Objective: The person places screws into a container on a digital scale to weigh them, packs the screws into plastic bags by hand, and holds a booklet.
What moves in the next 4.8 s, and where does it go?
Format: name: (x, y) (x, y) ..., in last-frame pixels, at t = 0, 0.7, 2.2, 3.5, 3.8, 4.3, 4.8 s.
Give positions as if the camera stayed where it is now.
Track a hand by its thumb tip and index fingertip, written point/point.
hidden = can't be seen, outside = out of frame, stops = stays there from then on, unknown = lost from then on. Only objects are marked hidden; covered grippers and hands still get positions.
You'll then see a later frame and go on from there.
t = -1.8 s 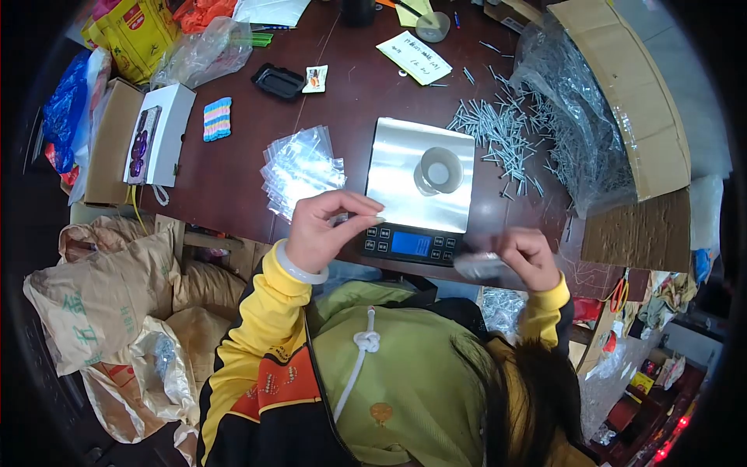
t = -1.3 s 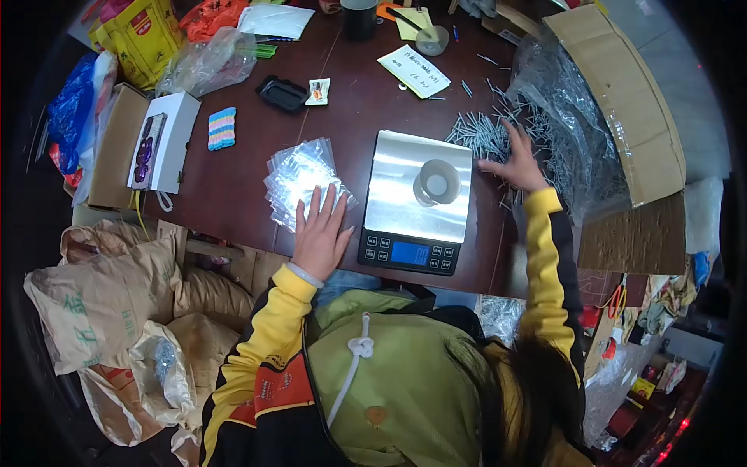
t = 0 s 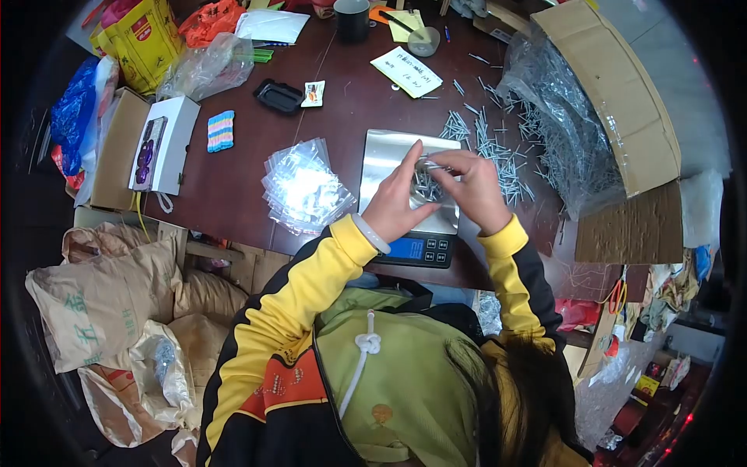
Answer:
small clear zip bag: hidden (334, 207) (400, 233) (432, 289) (385, 242) (409, 214) (415, 215)
left hand: (436, 210)/(417, 141) (333, 224)/(328, 200) (402, 234)/(392, 229) (421, 284)/(409, 283) (370, 212)/(363, 208) (406, 220)/(407, 211) (407, 215)/(412, 208)
right hand: (435, 172)/(431, 158) (435, 146)/(435, 141) (423, 195)/(424, 193) (447, 268)/(450, 272) (436, 201)/(447, 149) (438, 212)/(423, 171) (432, 209)/(407, 170)

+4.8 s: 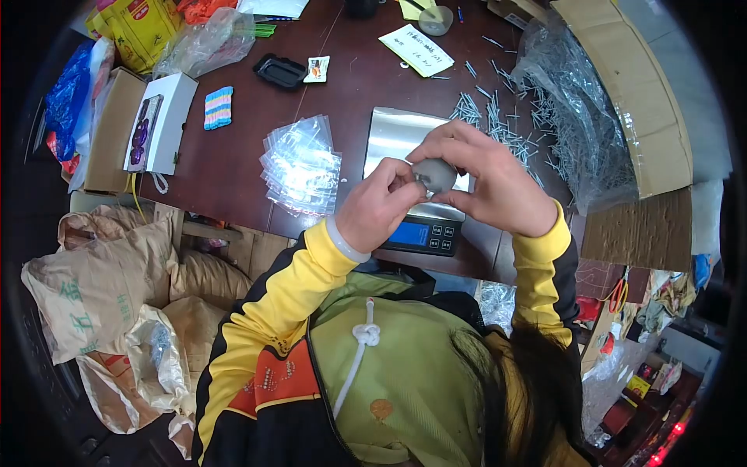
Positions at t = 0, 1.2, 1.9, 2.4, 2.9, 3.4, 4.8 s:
small translucent plastic cup: (434, 175) (437, 160) stops
small clear zip bag: (423, 201) (420, 229) hidden hidden hidden hidden hidden
handful of silver screws: hidden hidden hidden (512, 130) (521, 136) (452, 154) (434, 161)
left hand: (414, 200)/(420, 193) (412, 232)/(412, 221) (373, 211)/(370, 204) (361, 216)/(360, 205) (388, 206)/(387, 181) (449, 186)/(436, 120) (329, 201)/(329, 192)
right hand: (442, 196)/(418, 152) (417, 228)/(430, 221) (511, 210)/(528, 174) (503, 128)/(513, 124) (531, 109)/(515, 107) (493, 113)/(475, 124) (475, 156)/(477, 149)

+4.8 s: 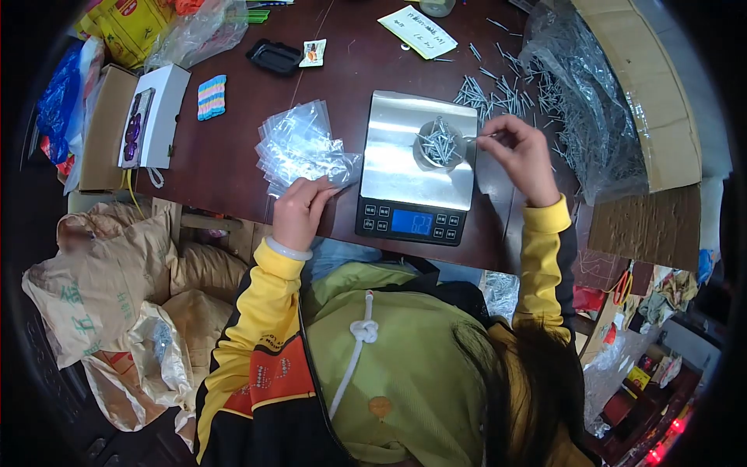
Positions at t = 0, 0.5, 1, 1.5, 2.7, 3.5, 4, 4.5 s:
small translucent plastic cup: (440, 146) (440, 146) (440, 146) (440, 146) (440, 146) (444, 143) (441, 169) (433, 154)
small clear zip bag: (337, 170) (331, 182) (354, 181) (417, 195) (349, 170) (402, 172) (419, 192) (411, 186)
handful of silver screws: (440, 145) (440, 145) (440, 145) (440, 145) (440, 145) (447, 140) (429, 164) (408, 192)
left hand: (328, 190)/(327, 180) (325, 185)/(332, 172) (354, 181)/(348, 179) (427, 183)/(411, 173) (355, 183)/(347, 177) (383, 186)/(383, 177) (414, 191)/(419, 185) (384, 182)/(385, 174)
right hand: (481, 143)/(484, 135) (436, 127)/(436, 118) (506, 104)/(494, 108) (427, 146)/(425, 151) (483, 117)/(486, 84) (448, 169)/(456, 122) (459, 186)/(434, 142) (428, 173)/(434, 165)

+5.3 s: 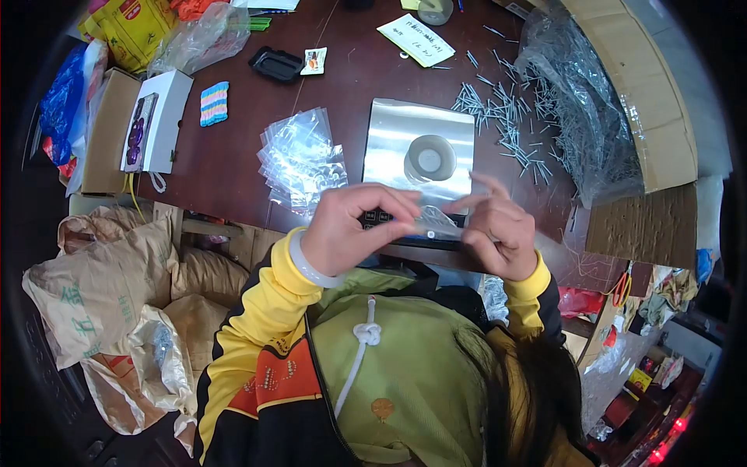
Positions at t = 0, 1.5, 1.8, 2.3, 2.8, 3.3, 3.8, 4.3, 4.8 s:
small clear zip bag: hidden hidden hidden hidden hidden (334, 169) (337, 166) (403, 223) (412, 219)
handful of silver screws: hidden (526, 135) (521, 134) (446, 150) (431, 162) stops
left hand: (406, 229)/(405, 222) (370, 211)/(369, 207) (370, 213)/(370, 208) (370, 214)/(370, 209) (347, 204)/(347, 195) (330, 193)/(334, 186) (326, 185)/(335, 174) (410, 217)/(402, 207) (403, 217)/(378, 221)
right hand: (456, 233)/(475, 238) (511, 125)/(517, 126) (529, 106)/(518, 109) (465, 106)/(452, 119) (522, 113)/(510, 121) (514, 141)/(511, 130) (478, 151)/(472, 137) (414, 205)/(405, 185) (450, 182)/(448, 187)

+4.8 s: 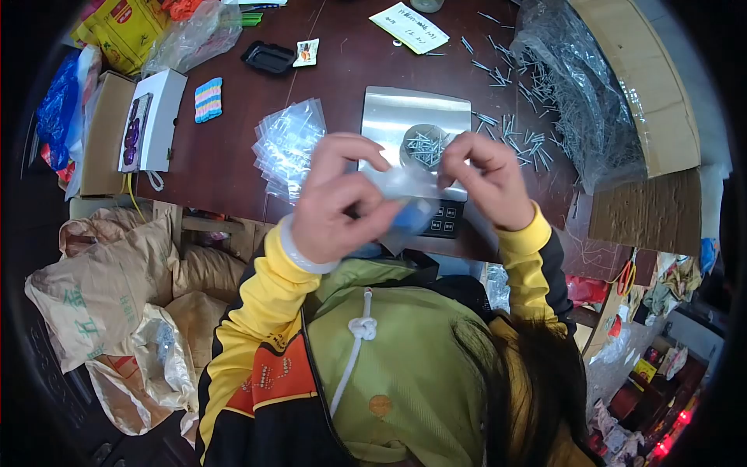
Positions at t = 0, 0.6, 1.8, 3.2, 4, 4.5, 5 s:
small clear zip bag: (406, 204) (337, 201) (391, 268) (385, 263) (349, 212) (330, 173) hidden
left hand: (396, 202)/(370, 207) (331, 220)/(321, 223) (377, 278)/(379, 261) (380, 267)/(378, 250) (375, 223)/(365, 199) (361, 194)/(336, 141) (377, 207)/(354, 127)
right hand: (444, 165)/(443, 171) (473, 195)/(475, 135) (477, 178)/(481, 155) (468, 139)/(466, 119) (474, 164)/(471, 148) (443, 151)/(444, 138) (433, 149)/(442, 138)

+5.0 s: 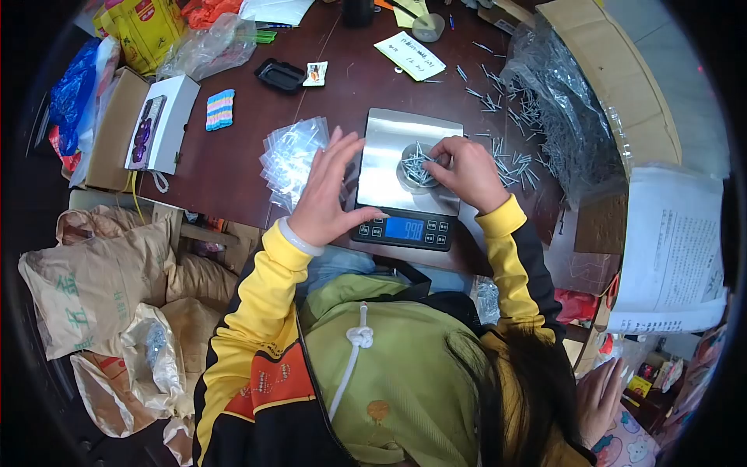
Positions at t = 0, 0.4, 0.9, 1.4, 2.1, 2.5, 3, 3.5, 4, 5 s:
white printed booklet: (671, 257) (671, 257) (690, 207) (611, 143) (552, 86) (549, 89) (579, 102) (564, 132) hidden hidden
left hand: (378, 215)/(361, 141) (474, 240)/(482, 155) (681, 207)/(687, 204) (542, 138)/(553, 112) (533, 193)/(543, 166) (528, 159)/(539, 138) (564, 206)/(576, 179) (524, 292)/(522, 282) (489, 165)/(482, 163) (501, 152)/(493, 144)

